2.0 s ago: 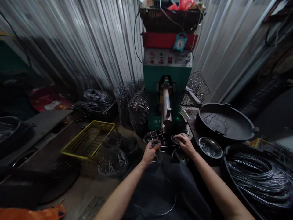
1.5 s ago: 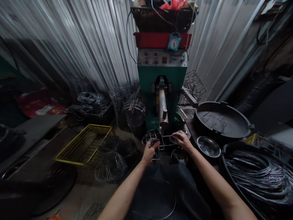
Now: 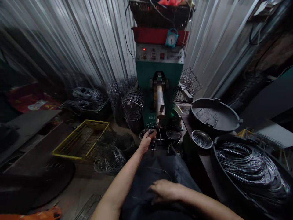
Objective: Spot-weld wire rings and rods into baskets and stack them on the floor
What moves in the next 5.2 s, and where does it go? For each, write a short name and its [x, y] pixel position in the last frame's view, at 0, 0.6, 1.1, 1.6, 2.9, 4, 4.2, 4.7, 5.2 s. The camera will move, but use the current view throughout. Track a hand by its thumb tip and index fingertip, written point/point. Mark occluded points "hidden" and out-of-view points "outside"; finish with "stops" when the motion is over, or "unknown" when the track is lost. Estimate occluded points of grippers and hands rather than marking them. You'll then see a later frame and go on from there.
round wire basket with handle: [159, 134] [156, 138] [155, 143] [149, 140] [155, 140] [157, 137] [157, 136] [158, 133] [159, 134]
left hand: [156, 132]/[156, 131] [158, 141]/[157, 140] [156, 147]/[155, 146] [148, 140]/[148, 139] [152, 138]/[152, 136] [154, 133]/[153, 133] [154, 132]/[154, 131] [154, 128]/[154, 128] [155, 127]/[154, 127]

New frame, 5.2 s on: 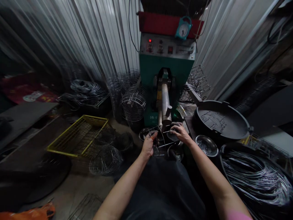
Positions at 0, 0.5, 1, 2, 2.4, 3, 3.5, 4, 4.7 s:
round wire basket with handle: [162, 139] [161, 140] [163, 146] [154, 189] [155, 192] [160, 176] [157, 176] [159, 177] [159, 167]
left hand: [158, 132]/[157, 132] [158, 131]/[157, 131] [152, 144]/[152, 142] [131, 169]/[144, 170] [131, 171]/[140, 170] [153, 195]/[154, 185] [155, 193]/[157, 187] [158, 188]/[157, 180] [159, 174]/[157, 171]
right hand: [170, 130]/[170, 131] [170, 130]/[170, 131] [185, 142]/[185, 136] [172, 178]/[163, 165] [163, 157]/[163, 152] [171, 144]/[173, 145] [163, 170]/[163, 170] [166, 165]/[167, 162] [169, 158]/[171, 155]

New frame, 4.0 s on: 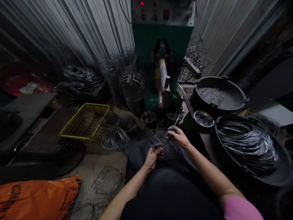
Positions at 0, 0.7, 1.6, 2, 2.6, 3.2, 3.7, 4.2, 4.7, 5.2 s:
round wire basket with handle: [163, 141] [162, 134] [162, 115] [163, 114] [163, 112] [163, 111] [164, 112] [164, 111] [162, 112] [162, 112]
left hand: [163, 149]/[161, 145] [163, 139]/[160, 138] [162, 115]/[159, 116] [162, 113]/[159, 114] [162, 110]/[159, 111] [162, 109]/[160, 110] [160, 109]/[160, 109] [161, 109]/[159, 110] [158, 108]/[156, 110] [157, 106]/[155, 109]
right hand: [168, 131]/[169, 130] [170, 126]/[172, 125] [169, 106]/[171, 106] [169, 104]/[171, 104] [169, 102]/[171, 103] [168, 102]/[171, 102] [175, 102]/[174, 103] [175, 103]/[175, 103] [168, 101]/[170, 102] [167, 100]/[169, 100]

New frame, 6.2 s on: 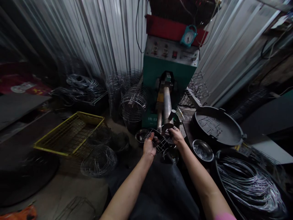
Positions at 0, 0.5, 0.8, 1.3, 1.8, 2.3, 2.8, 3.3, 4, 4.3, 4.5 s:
round wire basket with handle: [161, 140] [161, 140] [162, 141] [154, 174] [151, 182] [148, 199] [145, 203] [145, 202] [154, 194] [156, 186] [157, 183]
right hand: [167, 128]/[169, 128] [167, 128]/[169, 128] [168, 129]/[170, 130] [182, 160]/[182, 151] [156, 161]/[163, 163] [167, 174]/[162, 165] [161, 163]/[160, 165] [163, 158]/[159, 155] [169, 153]/[164, 145] [170, 149]/[163, 140] [170, 145]/[164, 138]

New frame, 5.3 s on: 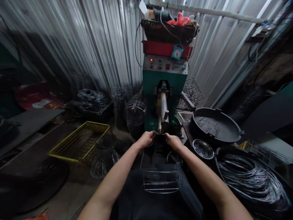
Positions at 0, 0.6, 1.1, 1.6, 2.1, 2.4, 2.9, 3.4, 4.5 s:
round wire basket with handle: [161, 172] [162, 168] [162, 169] [161, 169] [155, 178] [143, 179] [141, 187] [156, 174] [161, 189]
left hand: [155, 136]/[158, 136] [155, 136]/[158, 136] [155, 135]/[156, 136] [155, 135]/[156, 136] [152, 140]/[154, 139] [140, 152]/[144, 148] [119, 166]/[121, 159] [137, 176]/[140, 177] [144, 181]/[148, 187]
right hand: [167, 138]/[165, 135] [166, 137]/[164, 136] [166, 136]/[165, 138] [170, 134]/[168, 140] [166, 141]/[167, 147] [159, 157]/[160, 161] [161, 155]/[163, 161] [168, 148]/[170, 152] [176, 161]/[177, 163]

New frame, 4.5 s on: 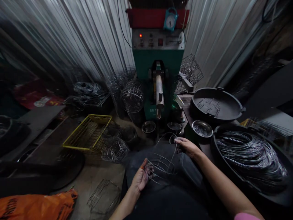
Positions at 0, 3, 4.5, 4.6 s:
round wire basket with handle: [162, 164] [146, 150] [154, 145] [154, 142]
left hand: [147, 159]/[151, 164] [144, 150]/[142, 147] [149, 145]/[148, 144] [150, 141]/[148, 140]
right hand: [174, 140]/[176, 142] [166, 135]/[165, 136] [163, 128]/[163, 132] [164, 125]/[164, 129]

